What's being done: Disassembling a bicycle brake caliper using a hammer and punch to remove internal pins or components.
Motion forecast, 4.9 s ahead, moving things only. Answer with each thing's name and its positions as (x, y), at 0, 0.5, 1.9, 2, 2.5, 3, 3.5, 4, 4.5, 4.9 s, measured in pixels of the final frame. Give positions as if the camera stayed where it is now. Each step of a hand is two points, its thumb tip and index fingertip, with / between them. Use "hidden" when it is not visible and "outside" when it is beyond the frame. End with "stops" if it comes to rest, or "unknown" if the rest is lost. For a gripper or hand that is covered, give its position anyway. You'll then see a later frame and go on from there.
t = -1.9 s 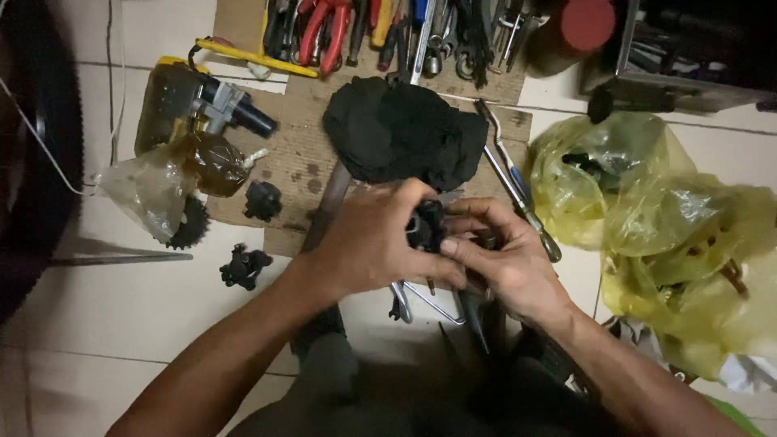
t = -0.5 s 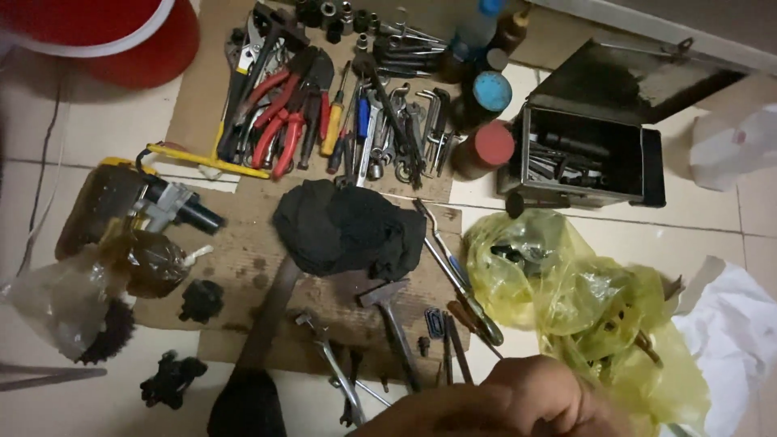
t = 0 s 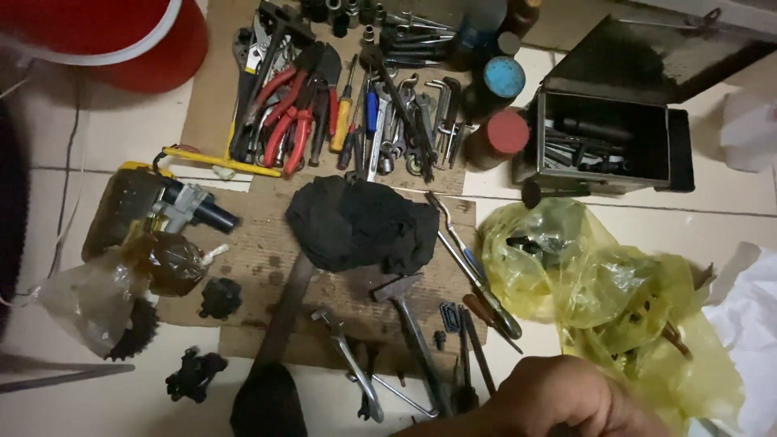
black brake caliper: hidden hidden (413, 323) (414, 323) (413, 322) (408, 310) (408, 314) (406, 315) (395, 309) (389, 309)
dark steel punch: hidden hidden (497, 327) (494, 326) (493, 325) (486, 317) (479, 320) (470, 315) (469, 304) (450, 308)

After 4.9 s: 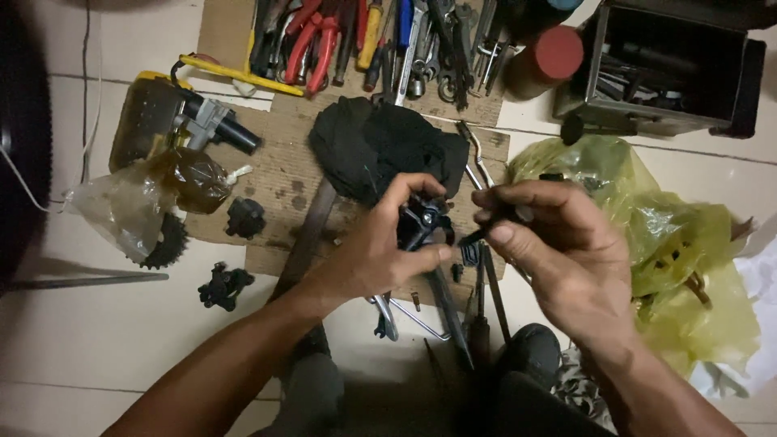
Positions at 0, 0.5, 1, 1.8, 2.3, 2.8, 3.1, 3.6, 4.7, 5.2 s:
black brake caliper: (424, 226) (417, 220) (421, 222) (430, 217) (418, 208) (414, 210) (403, 198) (417, 229) (401, 212) (392, 205)
dark steel punch: (493, 223) (464, 203) (467, 199) (455, 187) (416, 148) (416, 158) (418, 156) (449, 208) (425, 184) (412, 162)
hammer with dark handle: (448, 311) (448, 311) (448, 311) (448, 311) (436, 276) (477, 277) (594, 220) (529, 160) (535, 206) (753, 183)
left hand: (452, 256)/(443, 196) (449, 235)/(453, 205) (452, 220)/(469, 197) (437, 204)/(453, 196) (411, 175)/(437, 179) (402, 175)/(425, 180) (404, 173)/(423, 186) (431, 213)/(451, 206) (410, 189)/(431, 181) (401, 175)/(419, 185)
right hand: (496, 235)/(501, 197) (463, 224)/(467, 182) (458, 218)/(467, 178) (490, 205)/(525, 128) (426, 289)/(446, 271) (463, 286)/(463, 268) (572, 270)/(598, 226) (473, 219)/(476, 217) (543, 258)/(539, 195) (714, 205)/(674, 217)

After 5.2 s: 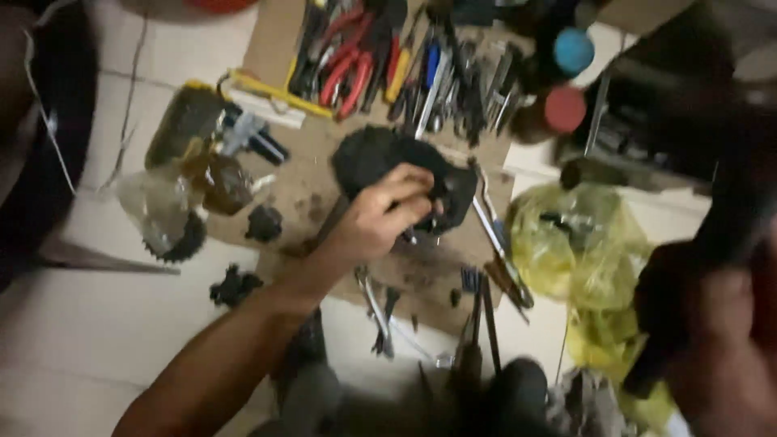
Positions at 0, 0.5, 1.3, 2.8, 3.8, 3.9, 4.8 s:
black brake caliper: (416, 227) (417, 240) (418, 242) (381, 200) (420, 230) (419, 230) (387, 247)
dark steel punch: (438, 192) (438, 208) (453, 204) (526, 210) (486, 239) (484, 239) hidden
hammer with dark handle: (716, 237) (576, 257) (554, 216) (622, 207) (581, 236) (578, 235) (517, 273)
left hand: (428, 202)/(442, 212) (431, 210)/(442, 211) (437, 215)/(453, 226) (418, 208)/(399, 188) (434, 231)/(443, 213) (435, 232)/(443, 214) (375, 232)/(382, 224)
right hand: (689, 252)/(657, 259) (605, 284)/(607, 246) (525, 233)/(506, 217) (553, 212)/(558, 216) (521, 251)/(528, 239) (520, 250)/(529, 238) (487, 273)/(496, 278)

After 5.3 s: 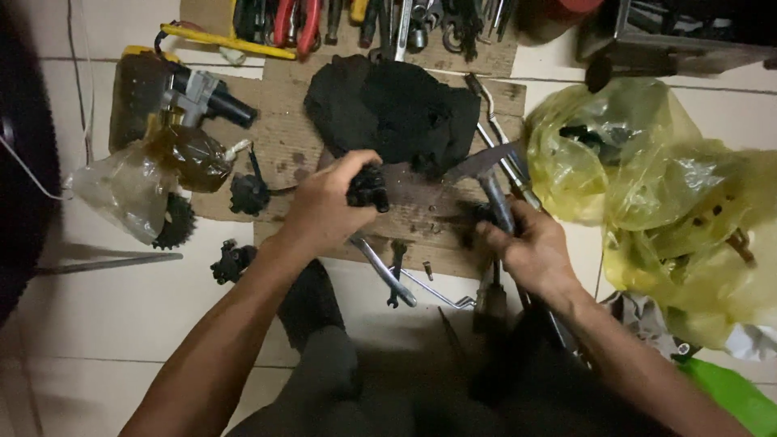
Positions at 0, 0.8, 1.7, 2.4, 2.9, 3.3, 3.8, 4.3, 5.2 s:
black brake caliper: (368, 188) (396, 207) (397, 201) (399, 199) (409, 203) (411, 208) (409, 223) (410, 218) (412, 228)
dark steel punch: hidden hidden (448, 194) (451, 200) (453, 198) (449, 197) (441, 209) (433, 208) (435, 200)
hammer with dark handle: (504, 218) (478, 209) (506, 191) (517, 189) (518, 189) (513, 185) (490, 196) (488, 191) (473, 186)
left hand: (370, 214)/(377, 161) (396, 227)/(406, 177) (409, 225)/(398, 181) (402, 219)/(408, 170) (405, 224)/(422, 171) (407, 225)/(432, 176) (413, 245)/(428, 188) (434, 232)/(437, 199) (430, 198)/(445, 183)
right hand: (485, 227)/(496, 228) (449, 215)/(463, 218) (473, 198)/(480, 191) (479, 203)/(485, 192) (479, 199)/(487, 185) (477, 199)/(489, 190) (456, 215)/(466, 212) (459, 205)/(470, 203) (449, 202)/(462, 203)

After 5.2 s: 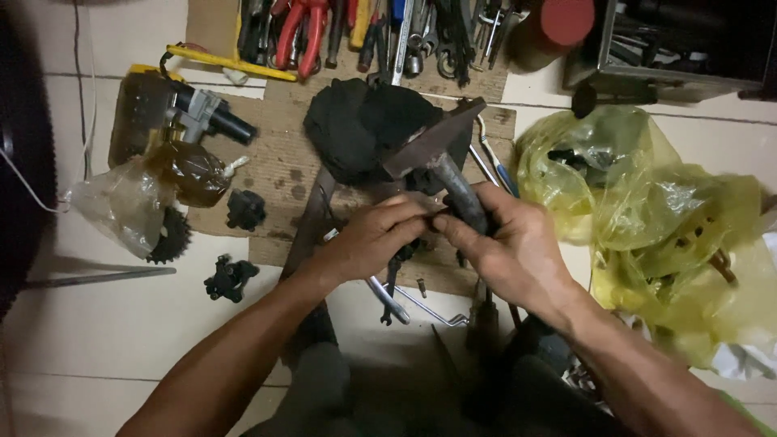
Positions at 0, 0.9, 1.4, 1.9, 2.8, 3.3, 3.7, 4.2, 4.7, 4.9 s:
black brake caliper: (407, 246) (384, 229) (391, 205) (383, 227) (377, 207) (390, 226) (382, 215) (393, 221) (400, 231) (398, 231)
dark steel punch: (430, 220) (407, 196) hidden hidden (391, 139) (425, 192) (449, 200) (437, 207) (437, 199) (439, 197)
hammer with dark handle: (466, 206) (497, 222) (667, 158) (538, 226) (519, 225) (490, 181) (519, 190) (497, 199) (489, 189) (479, 187)
left hand: (424, 217)/(439, 203) (395, 201)/(393, 219) (400, 180)/(401, 195) (397, 191)/(403, 191) (380, 160)/(408, 176) (394, 190)/(424, 195) (374, 155)/(421, 176) (394, 165)/(431, 187) (423, 195)/(439, 203) (419, 190)/(431, 203)
right hand: (444, 221)/(456, 223) (506, 252)/(503, 201) (640, 208)/(670, 144) (557, 240)/(560, 203) (494, 247)/(500, 246) (454, 198)/(452, 195) (493, 208)/(482, 197) (466, 220)/(470, 219) (455, 208)/(455, 201) (471, 215)/(461, 189)

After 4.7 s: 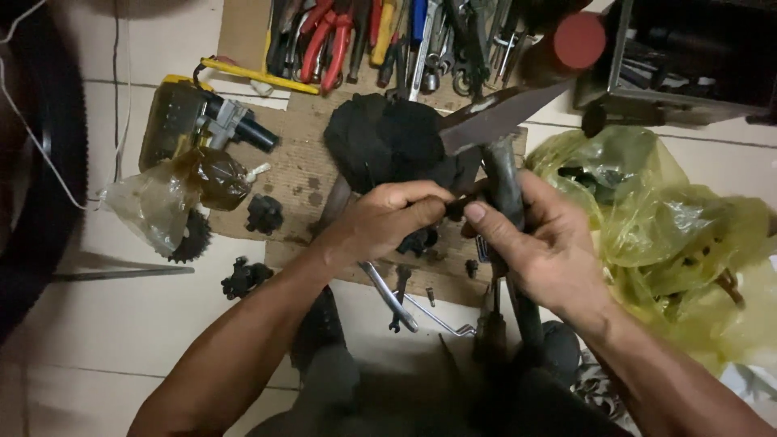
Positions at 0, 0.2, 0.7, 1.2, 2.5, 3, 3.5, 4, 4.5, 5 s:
black brake caliper: (418, 238) (415, 237) (403, 227) (407, 220) (391, 216) (372, 229) (390, 243) (412, 252) (422, 249) (424, 247)
dark steel punch: (454, 209) (456, 206) (437, 199) (442, 175) hidden hidden hidden hidden hidden hidden
hammer with dark handle: (506, 200) (497, 198) (688, 234) (635, 218) (480, 265) (427, 294) (428, 302) (442, 314) stops
left hand: (441, 204)/(454, 212) (437, 200)/(447, 212) (422, 194)/(433, 201) (428, 183)/(437, 204) (402, 204)/(415, 179) (384, 204)/(391, 194) (402, 269)/(403, 218) (424, 272)/(423, 225) (441, 284)/(430, 227) (439, 268)/(427, 229)
right hand: (472, 217)/(473, 210) (488, 224)/(478, 199) (627, 314)/(662, 254) (586, 219)/(582, 210) (450, 274)/(467, 274) (417, 316)/(432, 305) (422, 312)/(431, 296) (417, 254)/(422, 250) (433, 254)/(436, 250) (439, 253)/(437, 251)

